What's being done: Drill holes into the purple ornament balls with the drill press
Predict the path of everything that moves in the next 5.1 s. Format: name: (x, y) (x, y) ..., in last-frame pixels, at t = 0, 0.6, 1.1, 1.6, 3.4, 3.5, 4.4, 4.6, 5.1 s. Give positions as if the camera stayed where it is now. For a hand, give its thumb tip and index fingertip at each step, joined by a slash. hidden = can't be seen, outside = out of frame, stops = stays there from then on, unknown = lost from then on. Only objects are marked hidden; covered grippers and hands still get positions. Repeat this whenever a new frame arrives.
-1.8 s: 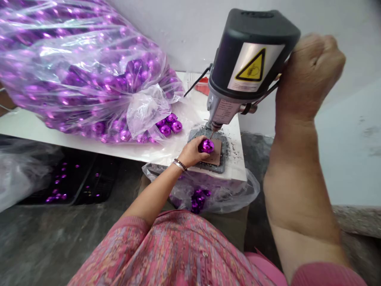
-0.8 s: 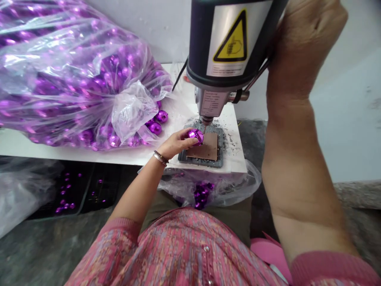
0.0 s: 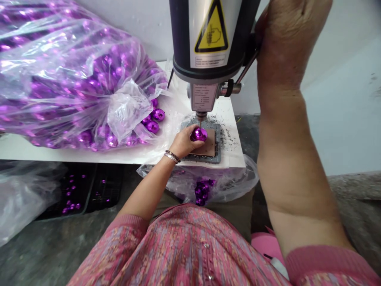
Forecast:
purple ornament ball: (199, 135) (200, 136) (200, 136) (200, 137) (207, 131) (207, 131) (207, 131) hidden hidden
purple ornament ball: (153, 127) (153, 127) (153, 127) (153, 127) (184, 145) (185, 150) (184, 136) (183, 138) (187, 135)
drill press lever with red grip: (248, 66) (249, 66) (243, 100) (243, 107) hidden (251, 64) (249, 64) stops
left hand: (201, 142)/(199, 128) (202, 144)/(199, 128) (202, 144)/(200, 130) (203, 144)/(200, 129) (185, 153)/(188, 139) (185, 156)/(189, 141) (188, 139)/(187, 127) (190, 136)/(186, 128) (192, 134)/(189, 128)
right hand: outside outside/(284, 2) (258, 102)/(247, 107) (242, 114)/(242, 118) unknown

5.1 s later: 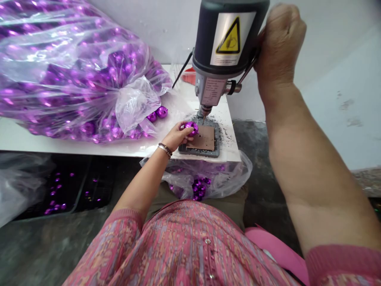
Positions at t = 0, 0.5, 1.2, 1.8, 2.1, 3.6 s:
purple ornament ball: (190, 129) (198, 129) (202, 131) (202, 131) (202, 130) hidden
purple ornament ball: (162, 112) (162, 112) (162, 112) (162, 112) (162, 112) (170, 113)
drill press lever with red grip: (248, 71) (248, 69) (250, 71) (248, 99) (243, 100) (247, 83)
left hand: (194, 128)/(191, 123) (200, 136)/(198, 126) (205, 138)/(203, 127) (203, 138)/(202, 125) (204, 139)/(203, 127) (168, 112)/(169, 109)
right hand: (282, 3)/(268, 26) (272, 7)/(269, 24) (279, 8)/(278, 31) (248, 98)/(245, 100) (245, 106)/(238, 105) (275, 54)/(263, 77)

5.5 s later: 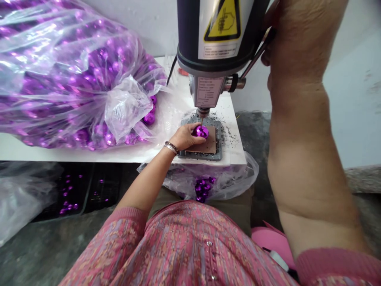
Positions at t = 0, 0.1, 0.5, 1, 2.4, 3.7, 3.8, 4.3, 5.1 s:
purple ornament ball: (149, 118) (149, 118) (149, 118) (149, 118) (156, 118) (194, 131) (195, 132) (200, 132) (202, 132)
drill press lever with red grip: hidden hidden (254, 97) (247, 102) (254, 79) (256, 53) (256, 55) (255, 66) (254, 87)
left hand: (205, 140)/(202, 126) (206, 140)/(203, 129) (205, 140)/(203, 131) (205, 140)/(203, 128) (161, 124)/(162, 116) (196, 139)/(194, 125) (196, 140)/(196, 125) (202, 139)/(200, 122) (204, 140)/(201, 127)

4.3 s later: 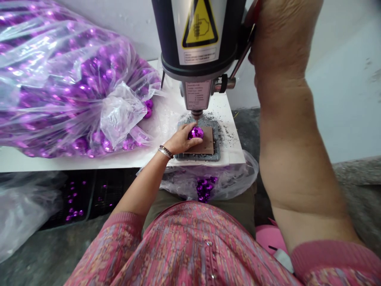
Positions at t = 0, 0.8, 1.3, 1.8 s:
drill press lever with red grip: (243, 66) (242, 88) (236, 99) (239, 93)
left hand: (200, 141)/(197, 123) (202, 141)/(198, 129) (202, 141)/(198, 127) (202, 140)/(200, 131)

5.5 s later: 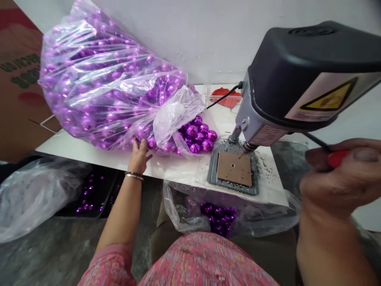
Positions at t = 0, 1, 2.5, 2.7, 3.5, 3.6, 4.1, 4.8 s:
purple ornament ball: hidden hidden (227, 158) (228, 158) (235, 161) stops
drill press lever with red grip: (321, 145) (320, 145) (320, 106) (322, 112) (331, 135) (332, 138) (313, 140) (330, 130)
large clear bag of purple balls: (113, 86) (132, 99) stops
left hand: (150, 140)/(143, 135) (169, 155)/(168, 150) (234, 163)/(225, 154) (233, 165)/(227, 154) (238, 170)/(236, 151) (238, 170)/(236, 151) (238, 170)/(237, 152) (239, 172)/(236, 159)
right hand: outside/(334, 152) (375, 153)/(330, 148) outside/(369, 63) unknown

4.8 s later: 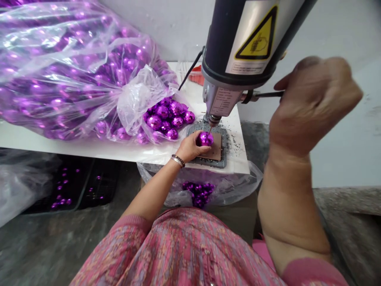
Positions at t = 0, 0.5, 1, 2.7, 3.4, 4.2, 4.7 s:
purple ornament ball: (172, 135) (173, 133) (180, 136) (209, 139) (209, 139) (204, 148) (192, 204)
drill press lever with red grip: (271, 95) (270, 97) (269, 99) (273, 76) (261, 111) (270, 97) (270, 99)
left hand: (210, 150)/(208, 138) (175, 132)/(178, 129) (184, 140)/(178, 128) (209, 147)/(208, 131) (211, 148)/(208, 133) (210, 158)/(210, 143) (161, 121)/(158, 118)
right hand: (316, 69)/(280, 98) (315, 65)/(286, 95) (311, 68)/(283, 101) outside/(314, 34) (268, 123)/(261, 122) (325, 59)/(296, 91) (315, 72)/(287, 98)

